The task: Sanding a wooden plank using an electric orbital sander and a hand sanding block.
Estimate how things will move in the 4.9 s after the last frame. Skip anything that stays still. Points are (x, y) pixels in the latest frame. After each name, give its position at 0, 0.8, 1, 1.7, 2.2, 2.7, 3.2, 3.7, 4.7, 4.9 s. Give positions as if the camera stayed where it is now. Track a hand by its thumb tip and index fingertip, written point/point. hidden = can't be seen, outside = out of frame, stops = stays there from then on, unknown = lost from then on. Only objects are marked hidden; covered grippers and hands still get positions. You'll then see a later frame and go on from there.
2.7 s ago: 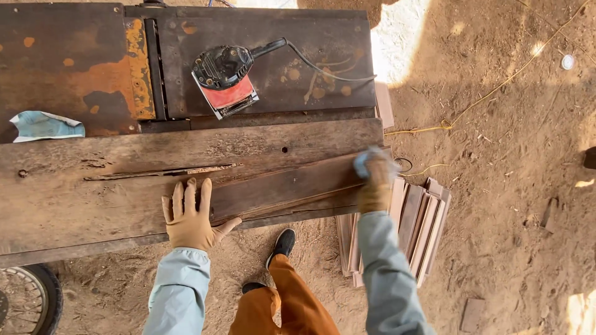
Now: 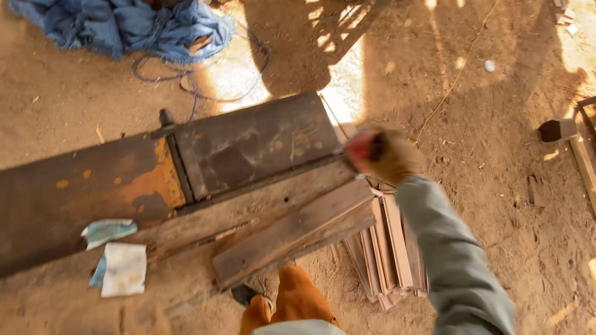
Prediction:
red and black electric sander: (364, 151) (378, 210) (368, 216) (356, 191) (352, 182) (343, 179) (335, 184) (306, 203) (268, 228) (298, 212)
dark brown wooden plank: (293, 233) (294, 230) (297, 231) (290, 231) (285, 228) (282, 222) (282, 224) (286, 224) (285, 222) (288, 226)
left hand: (193, 323)/(173, 299) (250, 259)/(219, 233) (248, 264)/(215, 238) (248, 264)/(220, 233) (249, 268)/(221, 233) (249, 264)/(221, 228) stops
right hand: (351, 154)/(368, 137) (378, 222)/(391, 198) (370, 228)/(383, 200) (358, 201)/(369, 174) (351, 187)/(363, 161) (342, 180)/(348, 158) (334, 185)/(340, 162) (303, 206)/(308, 182) (268, 235)/(268, 208) (296, 212)/(300, 191)

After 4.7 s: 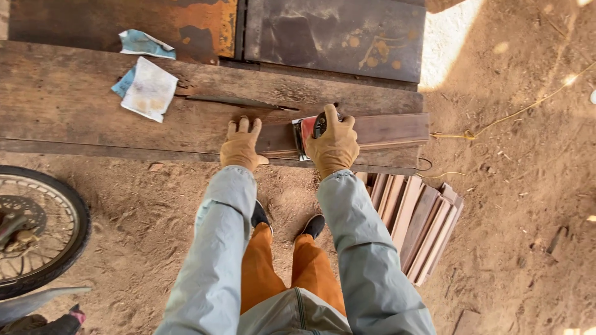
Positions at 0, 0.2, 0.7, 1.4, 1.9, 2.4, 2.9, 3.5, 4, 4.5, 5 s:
red and black electric sander: (312, 135) (346, 137) (430, 133) (386, 128) (326, 130) (289, 135) (355, 130) (431, 132) (419, 130) (379, 130) (334, 129)
left hand: (269, 165)/(258, 116) (268, 164)/(259, 116) (271, 166)/(261, 118) (273, 164)/(265, 114) (269, 165)/(258, 116) (258, 146)/(259, 115) (272, 167)/(258, 116) (272, 169)/(259, 120) stops
right hand: (311, 138)/(325, 110) (347, 133)/(363, 112) (439, 130)/(452, 110) (389, 123)/(403, 105) (331, 128)/(344, 98) (293, 130)/(304, 103) (361, 123)/(374, 102) (437, 128)/(457, 107) (427, 127)/(442, 107) (381, 128)/(398, 102) (338, 127)/(350, 97)

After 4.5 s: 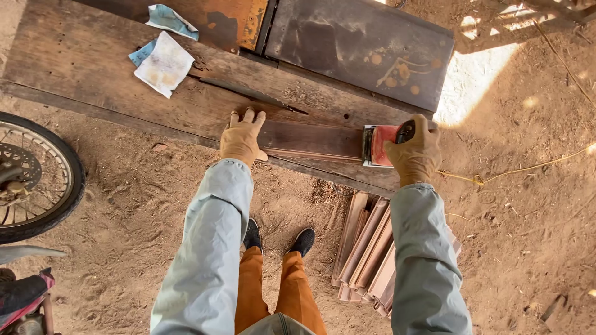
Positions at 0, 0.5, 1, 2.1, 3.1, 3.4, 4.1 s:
red and black electric sander: (386, 144) (339, 134) (283, 130) (427, 152) (396, 142) (360, 137) (294, 131)
left hand: (267, 163)/(262, 110) (266, 164)/(261, 110) (262, 161)/(259, 109) (267, 165)/(263, 112) (265, 163)/(259, 109) (262, 161)/(256, 106) (255, 151)/(255, 109)
right hand: (389, 143)/(410, 118) (343, 133)/(361, 104) (287, 130)/(301, 103) (439, 148)/(451, 133) (399, 139)/(417, 118) (361, 134)/(379, 109) (298, 130)/(314, 99)

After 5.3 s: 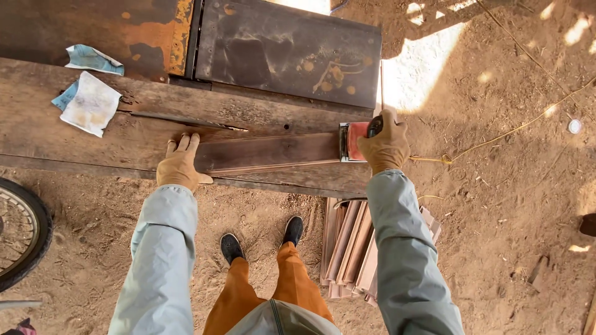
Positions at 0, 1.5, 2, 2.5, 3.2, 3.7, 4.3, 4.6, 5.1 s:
red and black electric sander: (359, 140) (234, 143) (212, 141) (319, 139) (366, 139) (316, 146) (241, 148) (197, 151) (221, 157)
dark brown wooden plank: (284, 151) (269, 148) (269, 145) (275, 149) (279, 154) (274, 153) (268, 155) (262, 155) (264, 160)
left hand: (213, 185)/(195, 133) (205, 180)/(185, 127) (205, 179)/(185, 126) (208, 182)/(191, 130) (209, 188)/(188, 136) (206, 189)/(184, 135) (200, 186)/(181, 133) (196, 185)/(178, 135) (199, 194)/(179, 140)
right hand: (364, 136)/(378, 113) (239, 144)/(246, 112) (204, 127)/(224, 116) (317, 132)/(336, 116) (369, 136)/(383, 117) (317, 147)/(331, 120) (242, 148)/(256, 115) (199, 146)/(210, 117) (212, 146)/(230, 129)

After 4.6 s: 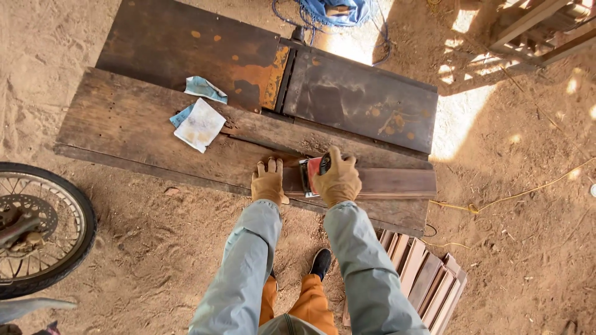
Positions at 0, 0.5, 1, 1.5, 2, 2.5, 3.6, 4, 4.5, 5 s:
red and black electric sander: (316, 174) (337, 182) (419, 181) (470, 195) (509, 244) (525, 244) (400, 185) (378, 174) (330, 174) (345, 176)
dark brown wooden plank: (350, 182) (353, 187) (352, 185) (361, 184) (382, 180) (337, 189) (345, 182) stops
left hand: (288, 203)/(279, 158) (293, 211)/(282, 163) (282, 199)/(278, 163) (373, 204)/(375, 161) (392, 186)/(384, 177) (344, 192)/(341, 195) (287, 196)/(263, 157) (286, 192)/(267, 153) stops
right hand: (318, 170)/(331, 148) (333, 171)/(347, 159) (423, 180)/(436, 161) (479, 198)/(488, 182) (512, 250)/(534, 244) (528, 249)/(557, 247) (401, 187)/(417, 166) (381, 177)/(397, 153) (327, 162)/(339, 155) (342, 167)/(355, 158)

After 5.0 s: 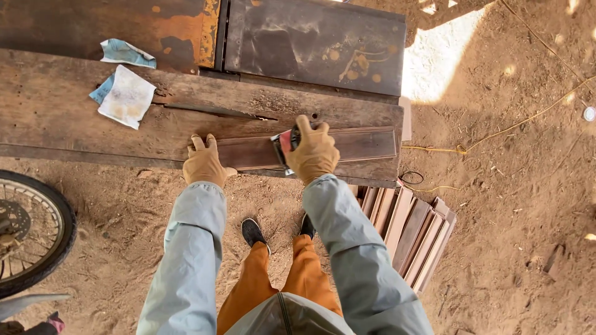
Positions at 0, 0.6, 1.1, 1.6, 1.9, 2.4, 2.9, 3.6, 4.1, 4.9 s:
red and black electric sander: (289, 148) (380, 133) (378, 132) (316, 137) (277, 138) (236, 143) (340, 135) (358, 143) (251, 149) (263, 149)
dark brown wooden plank: (300, 149) (300, 149) (300, 147) (289, 146) (290, 145) (292, 143) (285, 146) (280, 157) (290, 152) (288, 154)
left hand: (239, 173)/(209, 132) (239, 175)/(208, 134) (237, 172)/(204, 134) (233, 173)/(200, 133) (220, 176)/(205, 133) (205, 159)/(209, 130) (220, 174)/(204, 131) (218, 183)/(198, 142) (210, 182)/(198, 140) (211, 183)/(198, 142)
right hand: (283, 137)/(299, 125) (388, 135)/(399, 110) (380, 133)/(396, 107) (319, 138)/(332, 108) (278, 137)/(288, 105) (237, 139)/(247, 113) (345, 132)/(358, 111) (360, 133)/(376, 120) (244, 143)/(258, 133) (259, 137)/(277, 126)

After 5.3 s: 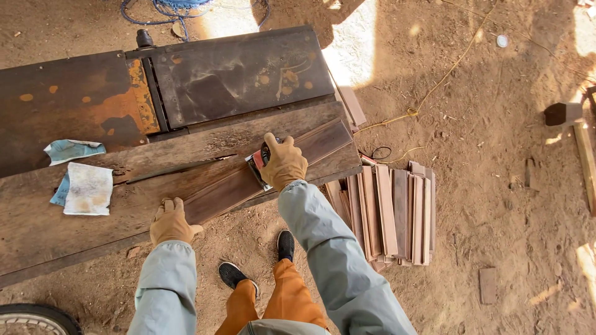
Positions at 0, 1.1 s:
red and black electric sander: (263, 165) (341, 129)
right hand: (256, 153)/(266, 139) (348, 128)/(352, 102)

